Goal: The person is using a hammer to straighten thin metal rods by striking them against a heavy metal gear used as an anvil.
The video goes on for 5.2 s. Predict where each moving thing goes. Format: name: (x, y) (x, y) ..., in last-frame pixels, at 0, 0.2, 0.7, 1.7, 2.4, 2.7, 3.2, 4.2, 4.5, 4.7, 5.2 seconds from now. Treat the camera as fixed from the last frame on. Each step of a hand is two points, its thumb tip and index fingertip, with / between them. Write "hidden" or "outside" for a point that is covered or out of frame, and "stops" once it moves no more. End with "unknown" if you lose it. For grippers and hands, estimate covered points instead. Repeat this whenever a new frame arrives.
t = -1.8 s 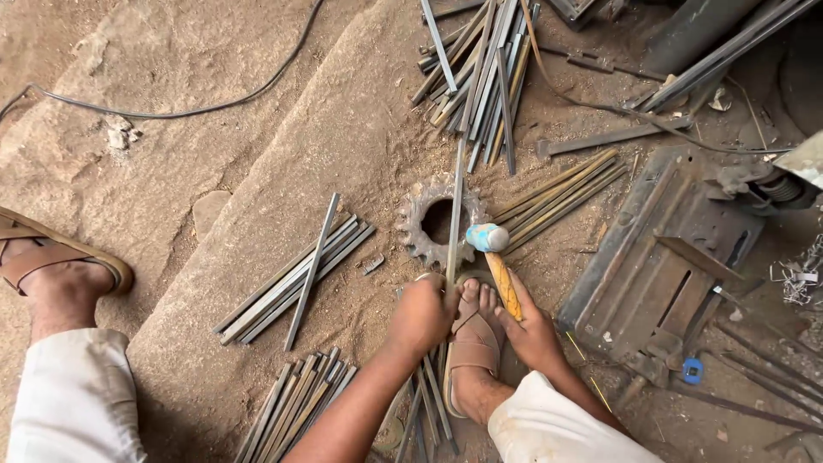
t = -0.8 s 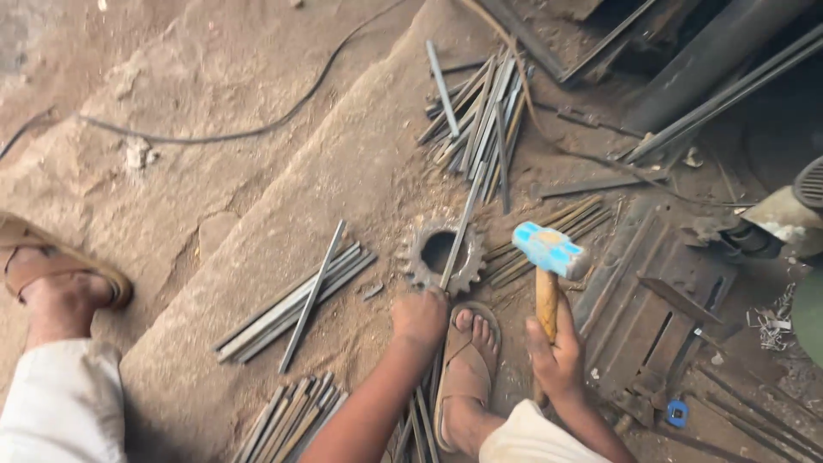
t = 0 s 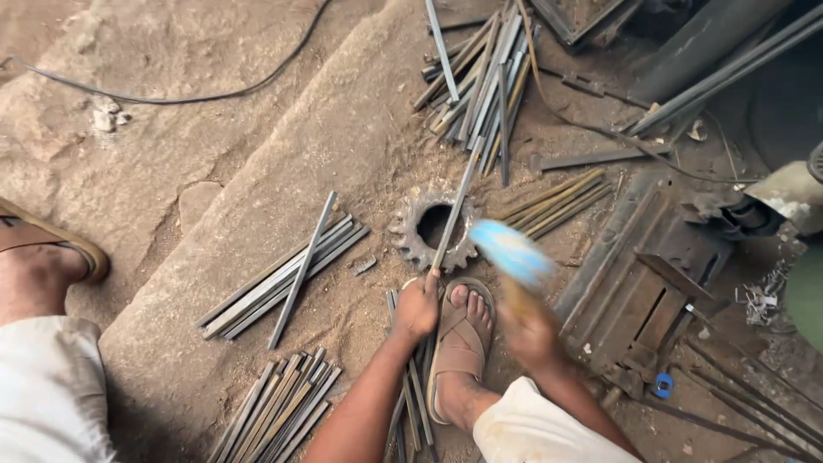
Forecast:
blue-headed hammer with wooden handle: (517, 286) (533, 271) (490, 275) (489, 281) (496, 288) (499, 283) (501, 282) (504, 269) stops
thin grey square metal rod: (454, 219) (444, 229) (452, 216) (489, 232) (483, 238) (496, 238) (490, 238) (425, 316) (424, 364) stops
thin grey metal rod with rusty side: (302, 270) (302, 270) (302, 270) (302, 270) (302, 270) (302, 270) (302, 270) (302, 270) (308, 257) (311, 259) (423, 243)
left hand: (435, 268)/(433, 291) (426, 278)/(425, 298) (431, 285)/(422, 300) (485, 252)/(510, 260) (466, 268)/(484, 290) (470, 231)/(509, 250) (481, 257)/(499, 274) (418, 367)/(401, 372) (296, 306)/(292, 309) (292, 302)/(281, 302) (391, 295)/(386, 289)
right hand: (505, 307)/(512, 282) (512, 298)/(529, 276) (486, 304)/(505, 270) (490, 316)/(496, 286) (491, 318)/(497, 288) (489, 315)/(495, 290) (502, 310)/(499, 288) (496, 288)/(506, 282) (494, 292)/(506, 289) stops

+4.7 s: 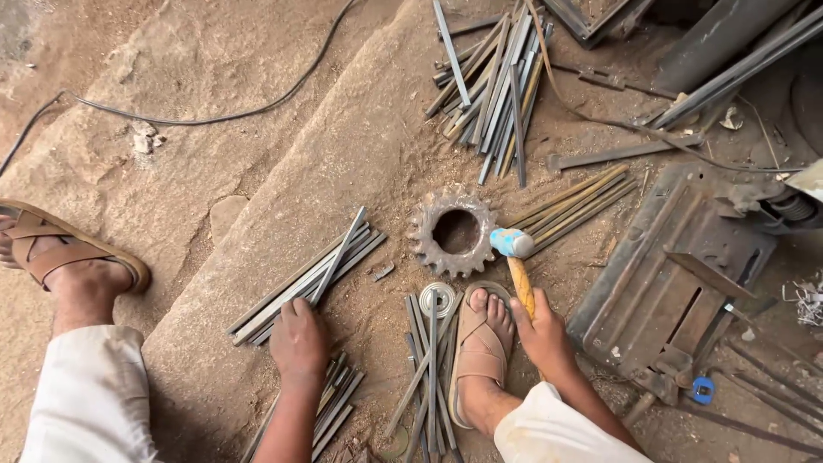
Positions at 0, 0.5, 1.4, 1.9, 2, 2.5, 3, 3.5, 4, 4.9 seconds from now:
blue-headed hammer with wooden handle: (519, 279) (524, 281) (546, 246) (513, 247) (508, 265) (518, 279) (518, 281) (523, 283) (518, 284) (516, 281)
thin grey metal rod with rusty side: (329, 273) (435, 253) (450, 254) (448, 255) (444, 252) (503, 236) (506, 234) (507, 235) (504, 233) (473, 253)
left hand: (314, 315)/(304, 314) (408, 306)/(403, 300) (430, 301)/(432, 314) (424, 300)/(431, 325) (428, 299)/(433, 322) (483, 224)/(525, 241) (479, 225)/(526, 247) (483, 233)/(525, 247) (479, 229)/(521, 246) (468, 310)/(463, 326)
right hand: (513, 302)/(526, 300) (516, 302)/(527, 300) (537, 269)/(545, 238) (499, 257)/(514, 230) (507, 286)/(518, 261) (519, 322)/(528, 279) (527, 326)/(527, 282) (524, 317)/(531, 281) (526, 324)/(524, 286) (511, 305)/(524, 288)

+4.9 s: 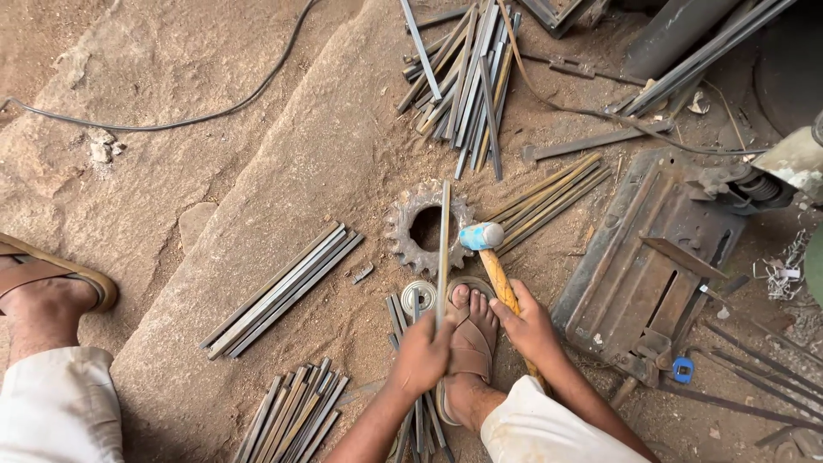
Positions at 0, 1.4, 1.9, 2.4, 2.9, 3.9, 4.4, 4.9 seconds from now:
blue-headed hammer with wooden handle: (496, 277) (515, 249) (525, 223) (510, 274) (512, 272) (510, 274) (528, 275) (518, 264)
thin grey metal rod with rusty side: (444, 255) (446, 266) (441, 267) (448, 238) (473, 237) (463, 231) (447, 232) (445, 236)
left hand: (448, 310)/(445, 326) (434, 292)/(433, 304) (434, 295)/(437, 307) (457, 270)/(461, 266) (447, 220)/(491, 242) (426, 214)/(484, 259) (444, 281)/(456, 311) (439, 285)/(442, 305)
right hand: (493, 302)/(506, 283) (503, 263)/(512, 242) (517, 249)/(522, 233) (507, 296)/(506, 286) (509, 296)/(509, 284) (505, 298)/(510, 283) (524, 309)/(535, 273) (503, 290)/(521, 259)

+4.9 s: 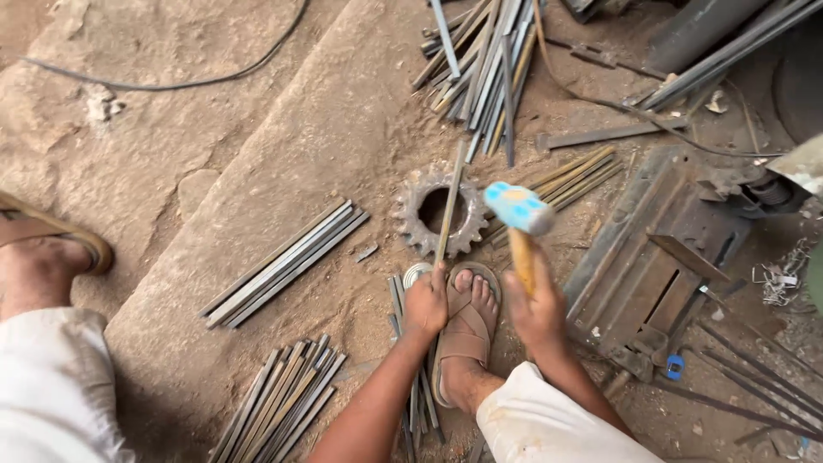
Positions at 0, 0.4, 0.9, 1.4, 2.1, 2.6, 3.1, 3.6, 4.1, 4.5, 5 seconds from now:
blue-headed hammer with wooden handle: (521, 248) (539, 273) (496, 282) (498, 279) (500, 277) (502, 283) (500, 283) (547, 271) (535, 251) (500, 269) (502, 260)
thin grey metal rod with rusty side: (449, 216) (404, 317) stops
thin rusty brown square metal rod: hidden hidden hidden (302, 248) (427, 225) (477, 223) (477, 214) (456, 211) (459, 212) (468, 227) (473, 219)
left hand: (437, 265)/(438, 285) (382, 342)/(371, 329) (255, 299)/(250, 286) (262, 284)/(250, 280) (411, 272)/(407, 274) (481, 226)/(501, 238) (465, 199)/(495, 239) (448, 266)/(463, 300) (446, 264)/(449, 289) (489, 254)/(487, 264) (454, 208)/(503, 236)
right hand: (504, 274)/(523, 243) (527, 303)/(538, 273) (494, 305)/(509, 275) (495, 303)/(511, 272) (497, 301)/(510, 269) (496, 307)/(508, 270) (497, 309)/(503, 297) (539, 306)/(546, 270) (511, 281)/(536, 252) (497, 300)/(516, 260) (505, 304)/(506, 262)

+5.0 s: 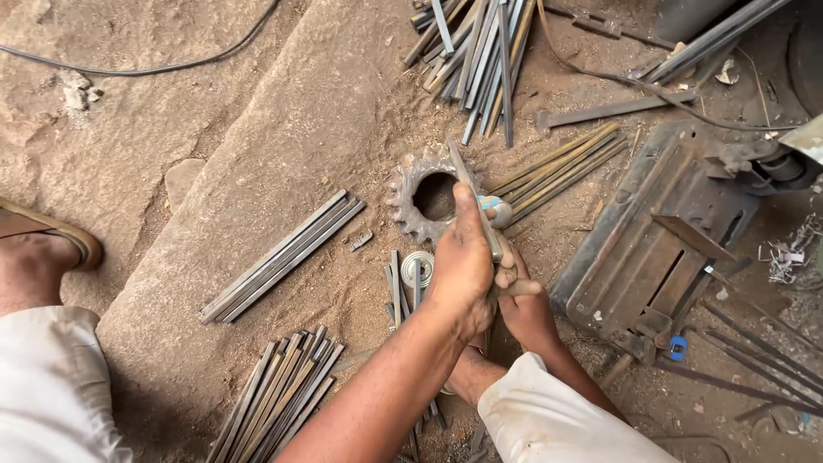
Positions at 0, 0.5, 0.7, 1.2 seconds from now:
blue-headed hammer with wooden handle: (503, 244) (685, 328) (534, 266) (498, 256)
thin rusty brown square metal rod: (475, 202) (453, 194) (456, 189) (466, 204)
left hand: (456, 190)/(506, 219) (449, 256)/(433, 273) (451, 253)/(436, 267) (474, 230)/(497, 244)
right hand: (506, 289)/(507, 247) (582, 313)/(584, 305) (513, 289)/(521, 263) (490, 296)/(515, 255)

